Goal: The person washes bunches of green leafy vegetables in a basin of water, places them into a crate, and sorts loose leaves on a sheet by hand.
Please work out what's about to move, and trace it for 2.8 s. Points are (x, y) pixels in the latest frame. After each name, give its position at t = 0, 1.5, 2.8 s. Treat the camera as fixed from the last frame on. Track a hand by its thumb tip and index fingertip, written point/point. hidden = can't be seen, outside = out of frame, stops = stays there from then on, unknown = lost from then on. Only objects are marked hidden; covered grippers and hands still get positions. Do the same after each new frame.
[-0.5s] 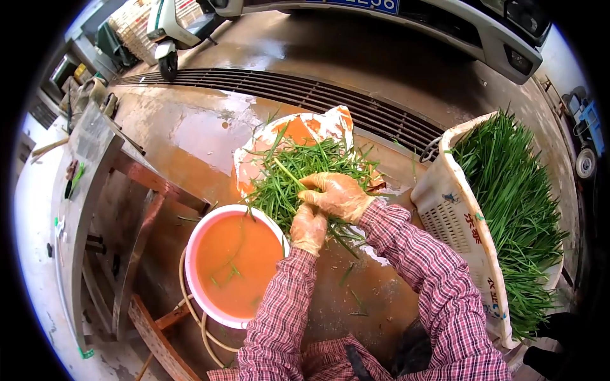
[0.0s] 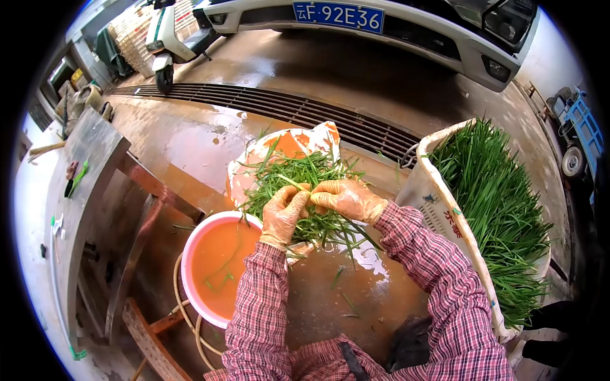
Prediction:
long green vegetable stalk: (316, 199) (334, 228) hidden
left hand: (305, 194)/(307, 188) (292, 206)/(293, 206) (274, 214)/(268, 207)
right hand: (313, 197)/(312, 203) (333, 220)/(331, 222) (501, 239)/(499, 238)

